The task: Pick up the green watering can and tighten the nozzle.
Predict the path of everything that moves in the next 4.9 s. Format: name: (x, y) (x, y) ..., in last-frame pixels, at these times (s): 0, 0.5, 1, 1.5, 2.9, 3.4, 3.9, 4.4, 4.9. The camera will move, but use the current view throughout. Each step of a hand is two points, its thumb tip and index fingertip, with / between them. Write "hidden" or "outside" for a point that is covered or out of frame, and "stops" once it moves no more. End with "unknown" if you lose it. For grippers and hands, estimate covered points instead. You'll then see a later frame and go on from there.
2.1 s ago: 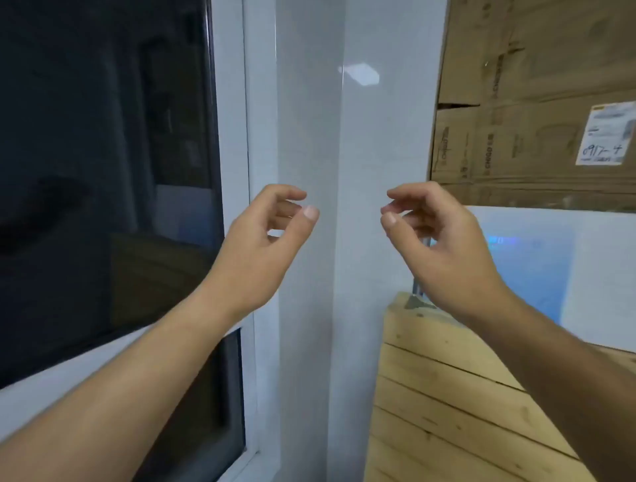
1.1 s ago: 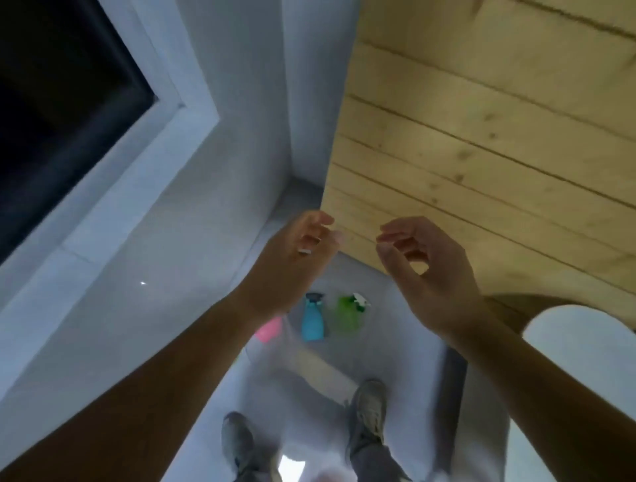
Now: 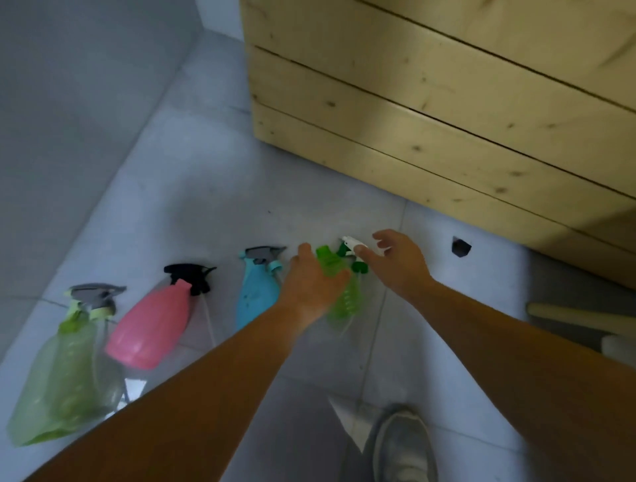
green ribbed spray bottle: (343, 288) (358, 295) (371, 336) hidden hidden hidden hidden hidden hidden
white and green spray nozzle: (355, 246) (356, 249) (381, 224) outside hidden hidden hidden hidden hidden
left hand: (345, 269)/(309, 246) (357, 277)/(323, 262) (372, 277)/(323, 233) (294, 297)/(262, 230) unknown
right hand: (356, 245)/(372, 236) (349, 255)/(367, 253) (376, 224)/(380, 224) outside unknown

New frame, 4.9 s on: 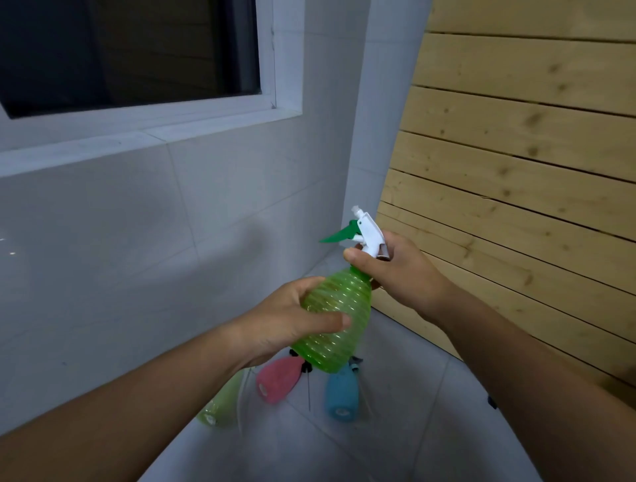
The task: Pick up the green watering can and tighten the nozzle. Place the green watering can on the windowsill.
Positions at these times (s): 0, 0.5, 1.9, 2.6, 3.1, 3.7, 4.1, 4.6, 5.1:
green ribbed spray bottle: (335, 320) (328, 317) (327, 304) (296, 201) (245, 92) (239, 95) stops
white and green spray nozzle: (367, 234) (360, 232) (343, 221) (265, 88) outside (219, 22) stops
left hand: (347, 324)/(351, 294) (341, 318)/(344, 287) (345, 314)/(329, 282) (284, 198)/(285, 175) (247, 86)/(229, 67) (244, 90)/(230, 87) (243, 89)/(218, 80) (267, 126)/(255, 129) (339, 301)/(323, 303)
right hand: (345, 252)/(350, 250) (353, 253)/(342, 242) (340, 248)/(337, 241) (303, 195)/(304, 171) (256, 83)/(257, 78) (252, 79)/(245, 81) (244, 82)/(248, 81) (306, 134)/(303, 140) (352, 288)/(354, 296)

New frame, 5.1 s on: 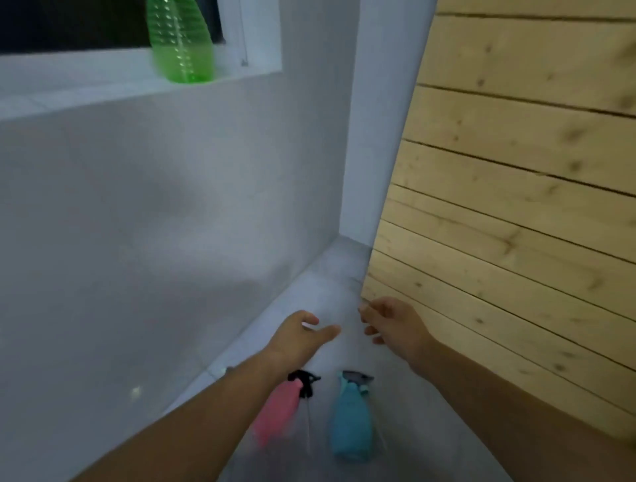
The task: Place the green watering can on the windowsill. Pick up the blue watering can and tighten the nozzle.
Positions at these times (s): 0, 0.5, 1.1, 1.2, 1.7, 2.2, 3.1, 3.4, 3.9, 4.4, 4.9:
blue spray bottle: (351, 422) (351, 422) (355, 432) (354, 434) (357, 413) (358, 403) (352, 439) (338, 435) (347, 422) (364, 423) (374, 444)
gray and blue spray nozzle: (356, 379) (356, 379) (351, 378) (353, 377) (381, 298) (410, 238) (440, 262) (460, 262) (432, 270) (405, 261) (364, 271)
left hand: (343, 328)/(322, 327) (362, 402)/(337, 389) (365, 417)/(342, 415) (364, 422)/(343, 420) (372, 412)/(355, 404) (382, 411)/(351, 370) (379, 446)/(374, 356) (326, 415)/(360, 378) (388, 440)/(354, 348) (372, 403)/(373, 367) (387, 426)/(384, 385)
right hand: (361, 307)/(363, 317) (362, 374)/(370, 373) (353, 382)/(365, 379) (353, 383)/(368, 381) (380, 307)/(385, 309) (405, 250)/(409, 253) (421, 308)/(409, 264) (419, 339)/(394, 262) (393, 297)/(386, 272) (387, 293)/(377, 290) (372, 294)/(359, 311)

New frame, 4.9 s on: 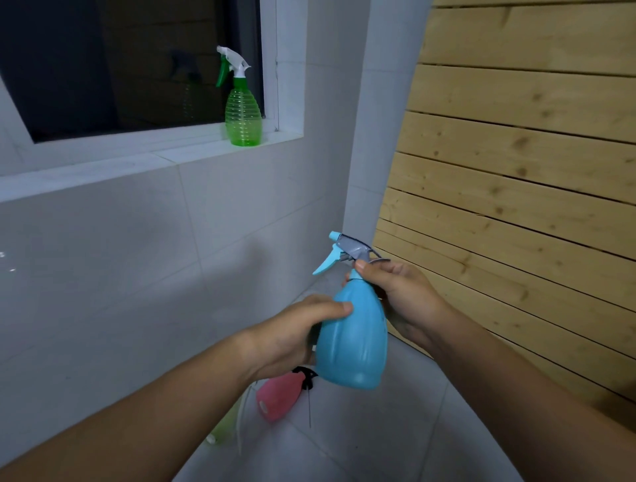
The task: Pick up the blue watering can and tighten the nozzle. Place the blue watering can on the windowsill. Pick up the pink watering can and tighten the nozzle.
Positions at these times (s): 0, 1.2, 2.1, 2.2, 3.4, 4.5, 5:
blue spray bottle: (353, 335) (316, 274) (197, 120) (194, 121) (189, 118) stops
gray and blue spray nozzle: (350, 248) (306, 188) (177, 46) (173, 47) (169, 52) stops
left hand: (357, 311)/(360, 315) (317, 252)/(316, 250) (191, 113)/(190, 110) (188, 113)/(182, 109) (176, 110)/(148, 106) (300, 373)/(277, 361) (289, 382)/(272, 379)
right hand: (354, 264)/(348, 275) (340, 240)/(337, 233) (205, 115)/(212, 100) (204, 116)/(210, 100) (218, 127)/(226, 107) (313, 362)/(320, 365) (305, 371)/(314, 372)

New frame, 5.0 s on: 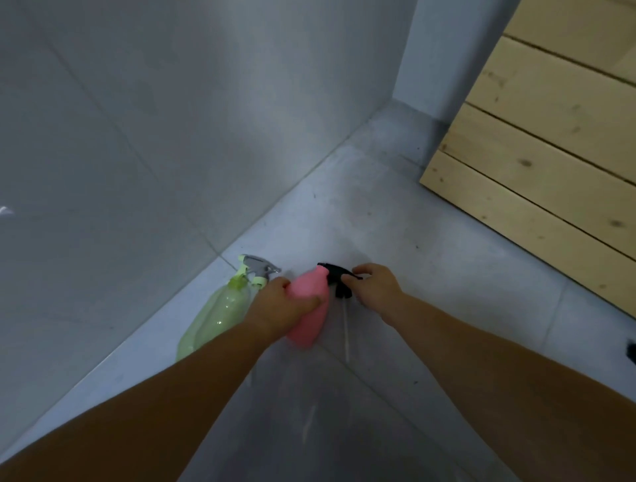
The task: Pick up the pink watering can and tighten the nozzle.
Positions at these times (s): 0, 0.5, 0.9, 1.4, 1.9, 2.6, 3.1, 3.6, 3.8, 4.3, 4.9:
pink spray bottle: (308, 306) (300, 314) (331, 293) (478, 266) hidden hidden hidden hidden hidden hidden hidden
black spray nozzle: (340, 277) (337, 273) (394, 213) hidden hidden hidden hidden hidden hidden hidden hidden
left hand: (317, 296)/(290, 284) (309, 298)/(287, 296) (346, 277)/(325, 267) (518, 239)/(396, 138) unknown
right hand: (341, 276)/(353, 274) (333, 283)/(351, 282) (391, 222)/(395, 219) unknown

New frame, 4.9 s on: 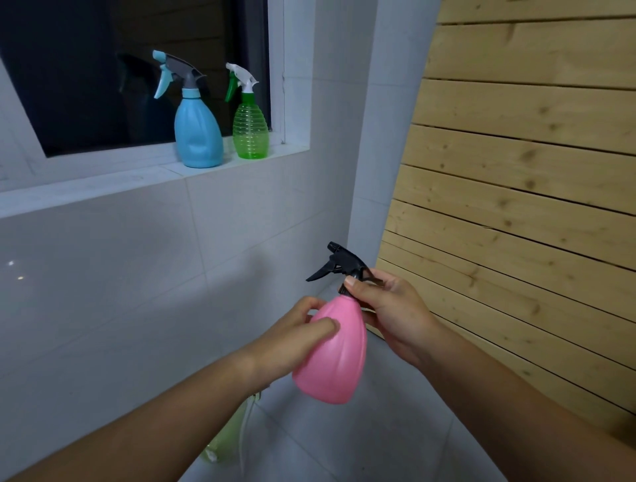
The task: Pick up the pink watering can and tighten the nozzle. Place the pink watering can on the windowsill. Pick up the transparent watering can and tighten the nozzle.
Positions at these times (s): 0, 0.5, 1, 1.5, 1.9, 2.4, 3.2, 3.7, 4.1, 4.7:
pink spray bottle: (332, 350) (326, 349) (334, 339) (278, 255) (155, 147) (113, 137) (115, 141) (116, 141) (116, 141) hidden
black spray nozzle: (345, 264) (343, 262) (349, 255) (266, 172) (148, 60) (94, 55) (95, 66) (98, 67) (98, 67) hidden
left hand: (340, 325)/(336, 312) (337, 328)/(340, 313) (354, 325)/(342, 304) (272, 239)/(276, 221) (147, 141)/(138, 119) (105, 130)/(92, 116) (107, 135)/(93, 120) (98, 139)/(84, 132) (199, 302)/(191, 300) (229, 400)/(212, 393)
right hand: (344, 281)/(341, 277) (345, 280)/(342, 278) (353, 272)/(346, 272) (292, 256)/(295, 231) (166, 141)/(177, 118) (128, 136)/(137, 115) (130, 142)/(138, 118) (164, 162)/(172, 150) (235, 289)/(239, 287) (252, 375)/(259, 376)

